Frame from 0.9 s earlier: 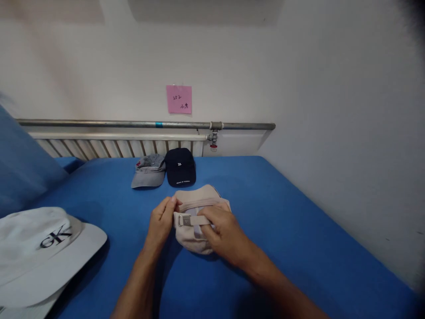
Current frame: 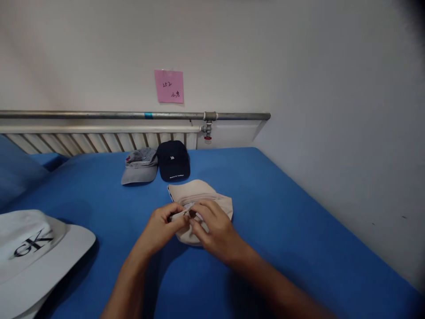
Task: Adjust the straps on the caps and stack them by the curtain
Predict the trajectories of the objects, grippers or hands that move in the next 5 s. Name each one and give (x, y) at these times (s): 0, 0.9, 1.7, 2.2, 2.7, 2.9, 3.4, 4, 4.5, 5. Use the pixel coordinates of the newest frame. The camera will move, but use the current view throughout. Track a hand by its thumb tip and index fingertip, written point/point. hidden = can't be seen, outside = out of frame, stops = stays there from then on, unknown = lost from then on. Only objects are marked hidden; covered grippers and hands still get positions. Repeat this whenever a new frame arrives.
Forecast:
beige cap: (198, 206) (196, 201) (200, 209) (198, 204) (199, 213) (199, 211) (200, 209) (201, 214) (206, 213) outside
left hand: (189, 216)/(188, 219) (191, 220)/(192, 224) (185, 221)/(191, 218) (186, 221)/(189, 207) (187, 219)/(191, 211) (189, 224)/(191, 214) (189, 220)/(191, 221) (174, 205)/(176, 187) (157, 215)/(163, 210) (34, 238)/(22, 244)
right hand: (197, 220)/(189, 212) (198, 218)/(191, 215) (204, 215)/(195, 215) (195, 222)/(189, 225) (206, 215)/(205, 209) (206, 217)/(193, 208) (205, 213)/(199, 215) (243, 190)/(245, 192) (249, 177)/(250, 177) (234, 185)/(235, 182)

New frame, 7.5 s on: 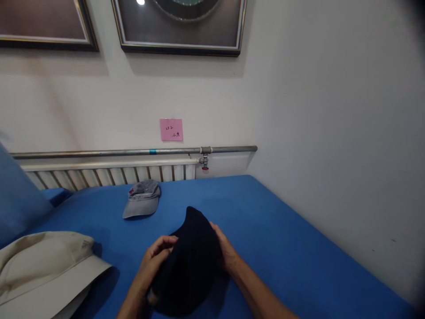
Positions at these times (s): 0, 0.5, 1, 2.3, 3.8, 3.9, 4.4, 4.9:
dark navy cap: (188, 263) (181, 258) (190, 253) (188, 237) (189, 235) (189, 236) (187, 240) (186, 242)
right hand: (207, 221)/(196, 227) (202, 236)/(203, 236) (211, 230)/(209, 235) (195, 246)/(187, 245) (189, 258)/(182, 259) (188, 260)/(183, 260) (201, 246)/(194, 243) (201, 247)/(194, 249)

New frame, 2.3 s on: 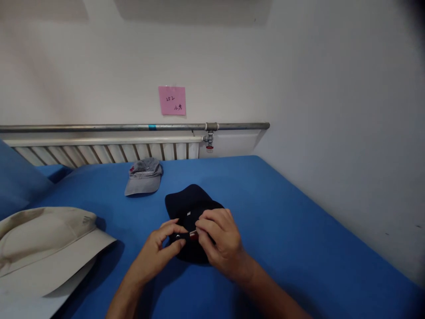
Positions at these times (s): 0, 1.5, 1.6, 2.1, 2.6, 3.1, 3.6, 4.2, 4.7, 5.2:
dark navy cap: (193, 217) (194, 214) (194, 215) (192, 219) (191, 221) (193, 224) (189, 225) (199, 227) (67, 209) (71, 225)
left hand: (183, 241)/(187, 233) (183, 238)/(187, 226) (183, 239)/(188, 227) (184, 242)/(189, 233) (185, 239)/(189, 240) (166, 238)/(171, 240) (167, 222)/(172, 210) (161, 222)/(173, 214) (59, 214)/(56, 212) (41, 237)/(23, 232)
right hand: (202, 227)/(194, 226) (194, 238)/(188, 238) (194, 239)/(188, 240) (207, 226)/(200, 223) (207, 227)/(199, 229) (228, 205)/(228, 203) (242, 216)/(243, 215) (256, 194)/(253, 191) (234, 197)/(234, 196) (228, 200)/(229, 199)

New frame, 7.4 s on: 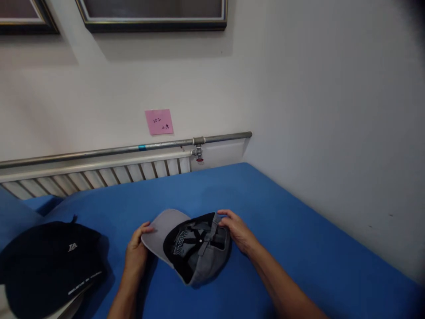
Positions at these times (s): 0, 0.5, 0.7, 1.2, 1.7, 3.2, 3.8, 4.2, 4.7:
gray cap: (191, 245) (188, 239) (191, 226) (191, 227) (189, 231) (188, 228) stops
right hand: (220, 222)/(217, 211) (217, 229)/(212, 222) (218, 230)/(212, 224) (217, 234)/(214, 230) (209, 231)/(204, 233) (193, 255)/(191, 257) (192, 256)/(190, 254) (192, 258)/(190, 259) (195, 258)/(195, 259)

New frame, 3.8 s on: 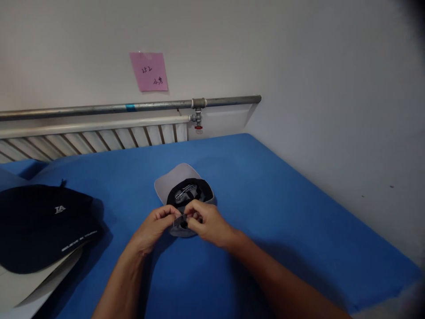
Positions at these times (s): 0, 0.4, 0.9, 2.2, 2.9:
right hand: (189, 219)/(187, 217) (189, 220)/(187, 222) (192, 220)/(191, 221) (192, 214)/(187, 205) (194, 211)/(191, 212)

